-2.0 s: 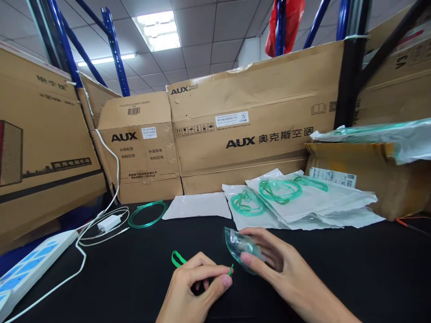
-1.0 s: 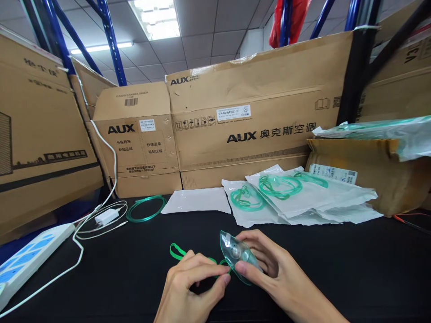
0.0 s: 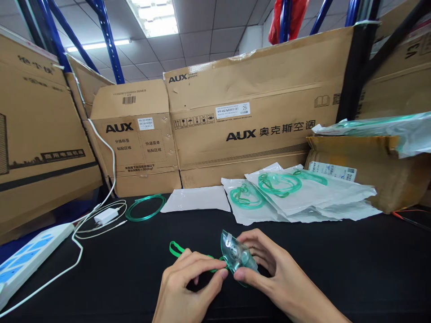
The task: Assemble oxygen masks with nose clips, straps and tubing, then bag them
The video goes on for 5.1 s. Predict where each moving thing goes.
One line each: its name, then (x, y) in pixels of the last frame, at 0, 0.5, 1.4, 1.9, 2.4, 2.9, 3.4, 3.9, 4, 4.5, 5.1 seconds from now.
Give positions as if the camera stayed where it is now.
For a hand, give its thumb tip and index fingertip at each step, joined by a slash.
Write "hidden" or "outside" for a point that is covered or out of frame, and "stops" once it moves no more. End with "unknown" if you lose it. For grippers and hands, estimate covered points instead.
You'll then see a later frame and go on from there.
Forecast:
clear green oxygen mask: (237, 254) (230, 254) (232, 251) (235, 252) (232, 265) (233, 273) (237, 279) (234, 279) (234, 278) (235, 267) (235, 265)
green elastic strap: (178, 249) (178, 253) (177, 255) (221, 258) (225, 283) (223, 286) (231, 274) (239, 267) (240, 267) (228, 262) (222, 266)
left hand: (221, 267)/(228, 269) (224, 268)/(226, 271) (224, 269)/(228, 268) (213, 269)/(231, 279) (229, 285)/(230, 268) (216, 286)/(230, 274) (213, 287)/(226, 276) (211, 287)/(223, 274) (211, 288)/(224, 275) (221, 272)/(233, 274) (219, 270)/(225, 274)
right hand: (230, 269)/(236, 247) (232, 267)/(227, 240) (242, 256)/(240, 268) (246, 255)/(245, 269) (245, 271)/(242, 286) (242, 275)/(240, 291) (253, 260)/(253, 273) (284, 243)/(286, 246) (288, 240)/(291, 243) (248, 254)/(241, 238) (235, 265)/(229, 252)

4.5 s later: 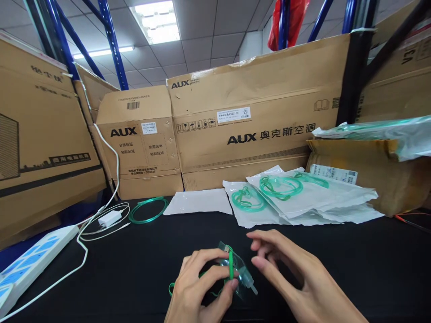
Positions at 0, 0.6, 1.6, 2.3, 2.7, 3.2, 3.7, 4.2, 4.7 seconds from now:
clear green oxygen mask: (238, 269) (237, 267) (251, 257) (252, 234) (245, 263) (244, 266) (242, 264) (243, 261) (243, 265)
green elastic strap: (231, 265) (225, 268) (229, 304) (223, 255) (229, 238) (229, 240) (227, 239) (221, 243) (221, 246)
left hand: (223, 274)/(236, 276) (222, 272)/(227, 276) (199, 285)/(204, 272) (202, 228)/(208, 227) (212, 245)/(221, 244) (217, 248)/(228, 247) (222, 248)/(230, 249) (225, 251)/(230, 253) (225, 255)/(231, 258)
right hand: (250, 256)/(243, 240) (237, 267)/(231, 255) (249, 262)/(241, 246) (253, 239)/(247, 226) (257, 262)/(237, 249) (231, 246)/(232, 252) (236, 254)/(226, 246) (242, 280)/(232, 238) (243, 292)/(233, 243)

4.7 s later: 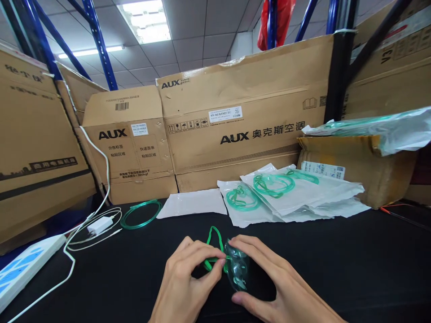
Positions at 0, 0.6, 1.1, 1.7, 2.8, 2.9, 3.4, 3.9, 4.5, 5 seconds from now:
clear green oxygen mask: (237, 266) (239, 266) (239, 267) (244, 274) (234, 268) (234, 268) (233, 269) (237, 274) (239, 280) (239, 277)
green elastic strap: (215, 248) (215, 249) (214, 248) (218, 252) (224, 269) (225, 269) (228, 266) (227, 270) (225, 274) (226, 275)
left hand: (219, 257)/(225, 260) (219, 259)/(225, 263) (224, 263)/(230, 263) (232, 274)/(238, 262) (223, 270)/(229, 264) (222, 269)/(229, 264) (221, 268)/(226, 262) (222, 274)/(234, 269) stops
right hand: (238, 294)/(227, 243) (241, 289)/(227, 243) (239, 301)/(224, 244) (242, 267)/(235, 275) (260, 261)/(256, 266) (266, 255)/(261, 261) (290, 242)/(290, 248) (273, 255)/(275, 264) (243, 298)/(230, 259) (248, 296)/(235, 267)

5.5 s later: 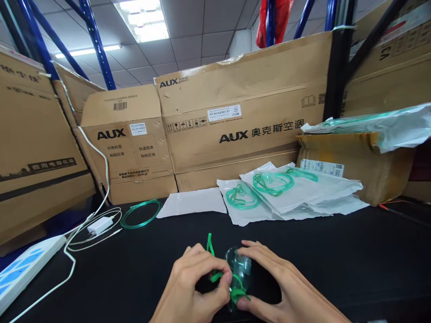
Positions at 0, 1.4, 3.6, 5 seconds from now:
clear green oxygen mask: (239, 274) (253, 249) (258, 246) hidden
green elastic strap: (222, 276) (238, 258) (223, 261) (223, 261)
coiled green tubing: (140, 214) (140, 214) (188, 274) (183, 254)
left hand: (222, 270)/(229, 281) (210, 260)/(222, 256) (197, 294)/(204, 283) (171, 256)/(182, 249)
right hand: (239, 300)/(233, 253) (253, 257)/(246, 235) (251, 248)/(244, 226) (193, 249)/(193, 240)

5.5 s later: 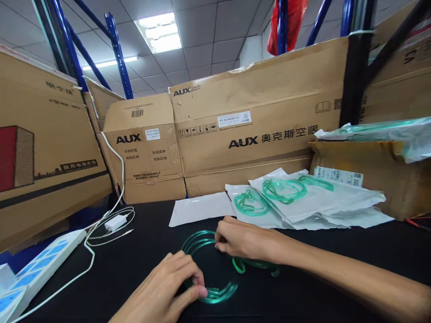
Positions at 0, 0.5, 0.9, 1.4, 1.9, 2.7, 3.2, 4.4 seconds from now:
clear green oxygen mask: hidden (266, 250) (314, 217) (267, 270) (248, 254) (257, 275) (256, 271) (252, 272)
green elastic strap: (240, 265) (248, 264) (297, 225) (288, 296) hidden hidden (275, 303) (268, 317)
left hand: (204, 287)/(201, 293) (220, 283)/(223, 289) (233, 274)/(238, 276) (231, 274)/(236, 274) (223, 265)/(229, 262) (229, 279)/(236, 278) (226, 275)/(232, 260) (219, 273)/(228, 273)
right hand: (216, 247)/(217, 242) (256, 252)/(252, 234) (297, 219)/(290, 205) (260, 271)/(250, 254) (242, 263)/(231, 245) (245, 287)/(239, 267) (241, 274)/(238, 263) (238, 278)/(233, 268)

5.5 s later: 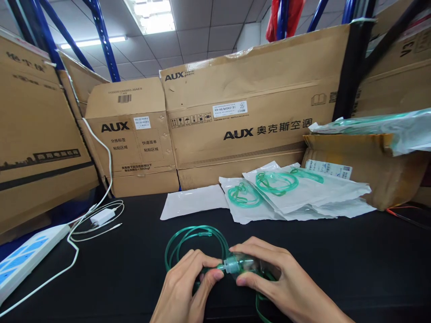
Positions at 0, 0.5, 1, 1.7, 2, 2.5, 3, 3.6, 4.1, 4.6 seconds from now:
clear green oxygen mask: (245, 266) (246, 265) (252, 267) (251, 269) (247, 264) (246, 266) (245, 268) (248, 264) (252, 270) (253, 273)
green elastic strap: (260, 307) (264, 307) (268, 306) (268, 308) (263, 305) (268, 305) (258, 307) (266, 304) (269, 307) (269, 307)
left hand: (218, 269)/(222, 273) (217, 269)/(224, 270) (215, 268)/(221, 257) (217, 272)/(223, 268) (220, 271)/(226, 268) (219, 267)/(223, 281) (218, 271)/(225, 278) (219, 272)/(226, 262) (216, 270)/(224, 265) (218, 271)/(224, 271)
right hand: (232, 276)/(226, 259) (232, 272)/(227, 265) (234, 271)/(239, 272) (233, 279)/(232, 269) (235, 276)/(231, 258) (236, 281)/(232, 258) (231, 284)/(227, 259) (233, 269)/(230, 263) (233, 273)/(236, 273) (232, 277)/(234, 278)

